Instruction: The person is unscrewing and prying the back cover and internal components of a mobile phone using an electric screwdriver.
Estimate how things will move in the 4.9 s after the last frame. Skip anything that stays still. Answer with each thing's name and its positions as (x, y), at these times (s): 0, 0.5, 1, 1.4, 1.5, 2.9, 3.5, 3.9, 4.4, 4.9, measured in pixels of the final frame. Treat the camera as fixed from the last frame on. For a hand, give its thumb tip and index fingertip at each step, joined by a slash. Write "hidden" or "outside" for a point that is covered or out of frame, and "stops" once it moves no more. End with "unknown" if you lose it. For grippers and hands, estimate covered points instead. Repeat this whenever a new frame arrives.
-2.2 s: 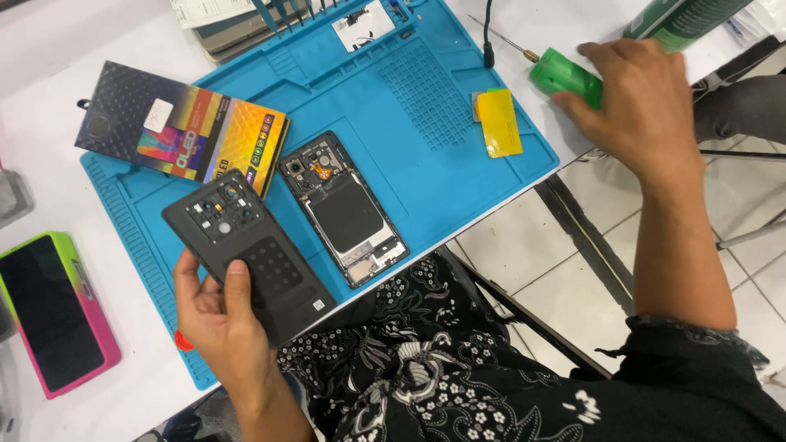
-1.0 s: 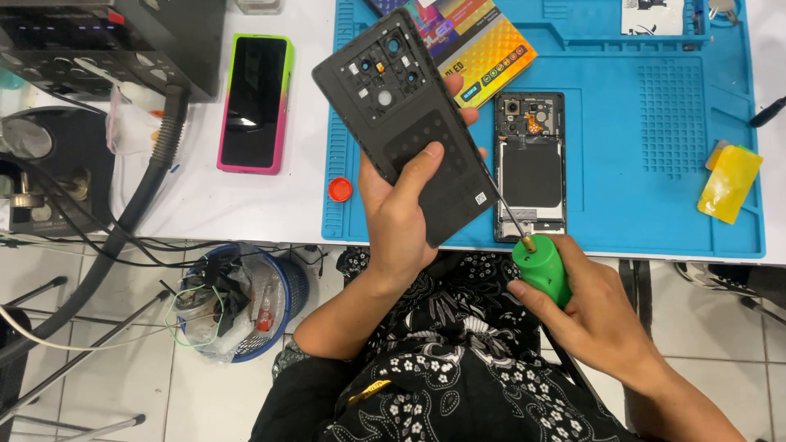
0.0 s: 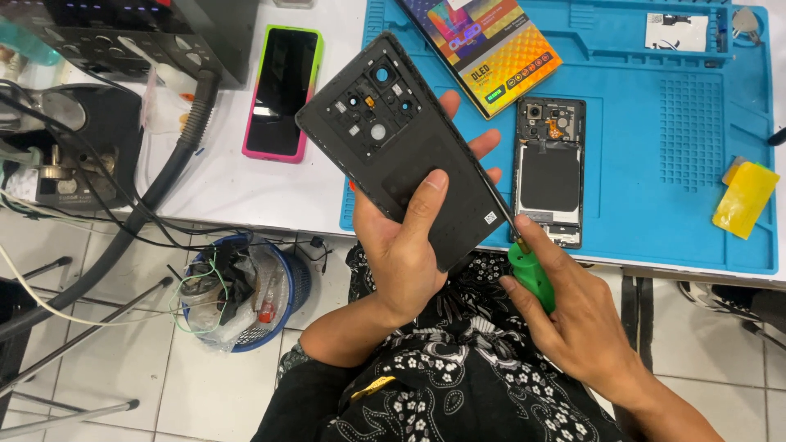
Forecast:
black phone back cover: (404, 152) (365, 166) (360, 175) (312, 194) (300, 201) (293, 207) (318, 168) (317, 175) (306, 180) (309, 185)
green electric screwdriver: (533, 277) (511, 268) (504, 262) (475, 261) (467, 261) (506, 253) (497, 278) (489, 269) (493, 264) (489, 261)
left hand: (439, 171)/(413, 103) (395, 181)/(365, 116) (382, 184)/(353, 126) (333, 203)/(312, 142) (321, 209)/(302, 150) (310, 224)/(305, 153) (338, 180)/(317, 124) (340, 186)/(314, 131) (328, 191)/(301, 136) (332, 196)/(308, 143)
right hand: (510, 287)/(523, 221) (491, 276)/(496, 217) (488, 266)/(489, 206) (463, 264)/(456, 208) (456, 263)/(448, 210) (478, 256)/(502, 195) (465, 290)/(480, 240) (464, 277)/(482, 238) (468, 269)/(487, 230) (465, 266)/(486, 226)

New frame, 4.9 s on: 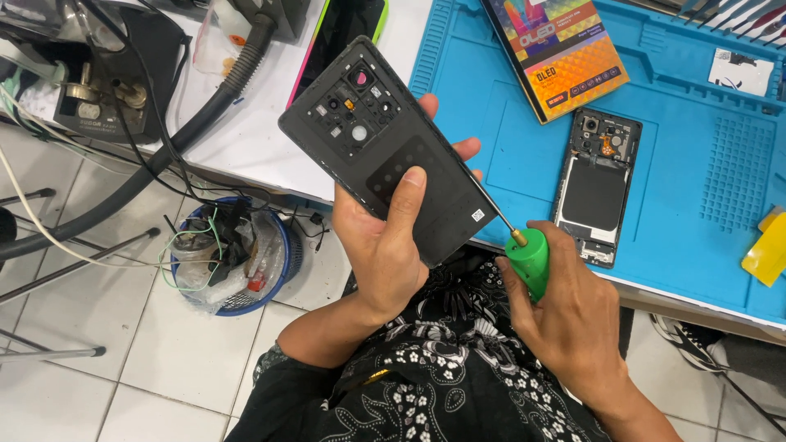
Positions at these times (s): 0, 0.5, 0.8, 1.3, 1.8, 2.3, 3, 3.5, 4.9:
black phone back cover: (388, 152) (393, 155) (395, 156) (414, 148) (443, 145) (434, 153) (427, 155) (419, 149) (421, 142)
green electric screwdriver: (531, 264) (531, 260) (527, 260) (554, 272) (532, 279) (525, 270) (526, 270) (561, 284) (535, 285)
left hand: (417, 168)/(391, 108) (421, 171)/(390, 110) (427, 170)/(388, 112) (449, 161)/(392, 105) (471, 155)/(448, 101) (462, 170)/(435, 110) (457, 179)/(426, 115) (446, 166)/(413, 107) (447, 154)/(422, 103)
right hand: (504, 265)/(533, 228) (504, 263)/(532, 227) (508, 261)/(536, 223) (521, 276)/(557, 226) (501, 284)/(530, 214) (501, 269)/(525, 208) (500, 267)/(526, 212) (530, 286)/(560, 222) (513, 284)/(526, 223)

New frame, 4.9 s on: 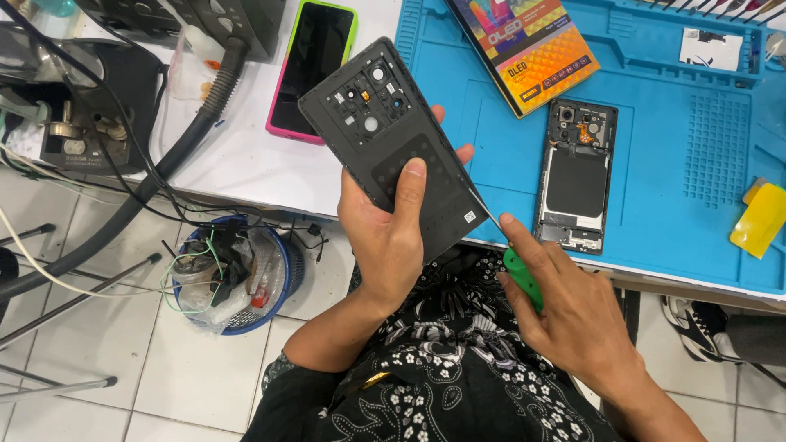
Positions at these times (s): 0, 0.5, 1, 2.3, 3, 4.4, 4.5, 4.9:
black phone back cover: (393, 150) (438, 141) (487, 169) stops
green electric screwdriver: (524, 279) (571, 270) (564, 281) (520, 301) (555, 298) (541, 289) (538, 290) (555, 280)
small red bottle cap: hidden hidden (393, 171) (393, 171) hidden (221, 290) (219, 287) hidden
left hand: (417, 160)/(391, 112) (457, 151)/(433, 114) (510, 159)/(506, 147) (496, 201)/(488, 203) (402, 159)/(398, 206) (222, 302)/(223, 280) (212, 309)/(212, 278) (330, 315)/(326, 314)
right hand: (504, 280)/(510, 218) (532, 274)/(568, 198) (524, 280)/(545, 210) (480, 312)/(491, 242) (518, 301)/(532, 234) (511, 274)/(523, 215) (510, 276)/(521, 220) (523, 266)/(555, 207)

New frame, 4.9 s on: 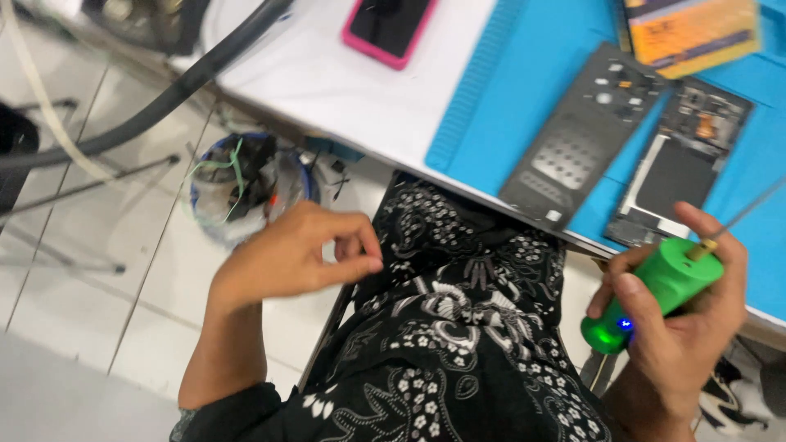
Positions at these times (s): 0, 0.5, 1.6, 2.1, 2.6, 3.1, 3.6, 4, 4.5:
black phone back cover: (582, 139) (582, 139) (548, 138) (547, 141) (551, 129) (572, 129) stops
green electric screwdriver: (651, 292) (699, 299) (607, 278) (600, 276) (617, 295) (585, 302) (572, 324) (639, 284) (614, 278)
left hand: (380, 269)/(374, 266) (626, 167)/(634, 34) (591, 177)/(580, 150) (585, 183)/(561, 170) (574, 120)/(548, 42) (634, 190)/(600, 192) (407, 43)/(391, 59) (438, 84)/(458, 20) (580, 142)/(542, 18)
right hand: (618, 269)/(675, 211) (668, 279)/(727, 216) (565, 273)/(630, 203) (558, 270)/(625, 215) (577, 288)/(628, 208) (545, 310)/(585, 225) (540, 338)/(543, 246) (612, 269)/(658, 188) (593, 256)/(619, 193)

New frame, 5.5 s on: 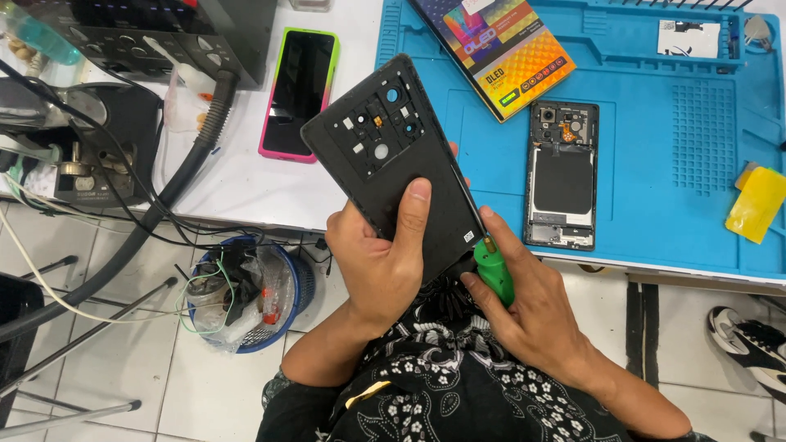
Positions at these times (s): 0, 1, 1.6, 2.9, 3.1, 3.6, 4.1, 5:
black phone back cover: (393, 168) (390, 176) (384, 175) (399, 195) (398, 194) (397, 197) (397, 198) (408, 198)
left hand: (421, 180)/(438, 159) (418, 193)/(433, 170) (411, 189)/(426, 167) (425, 210)/(439, 187) (425, 210)/(436, 187) (426, 213)/(441, 188) (425, 212)/(436, 190) (432, 209)/(427, 177)
right hand: (470, 280)/(488, 213) (475, 279)/(490, 222) (478, 274)/(490, 220) (479, 272)/(492, 212) (479, 271)/(492, 214) (483, 270)/(494, 218) (484, 271)/(494, 219) (484, 285)/(491, 212)

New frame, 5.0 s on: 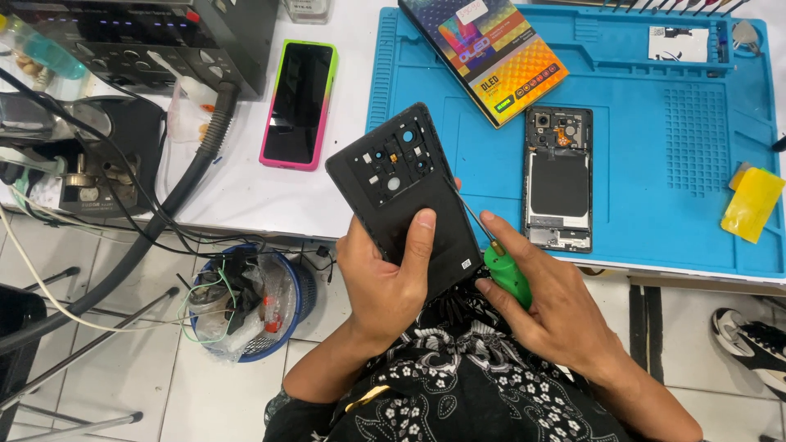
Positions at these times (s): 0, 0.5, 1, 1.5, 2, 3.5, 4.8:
black phone back cover: (405, 203) (406, 203) (421, 174) stops
green electric screwdriver: (508, 277) (520, 271) (524, 283) (505, 296) (504, 318) (499, 317) (502, 300)
left hand: (428, 213)/(424, 182) (430, 210)/(423, 181) (429, 172)/(387, 129) (455, 207)/(445, 217) (428, 227)/(428, 239) (270, 179)/(271, 178) (239, 327)/(224, 307)
right hand: (483, 288)/(488, 216) (491, 280)/(504, 217) (492, 287)/(504, 206) (475, 315)/(476, 234) (477, 344)/(466, 260) (472, 339)/(465, 263) (475, 307)/(482, 236)

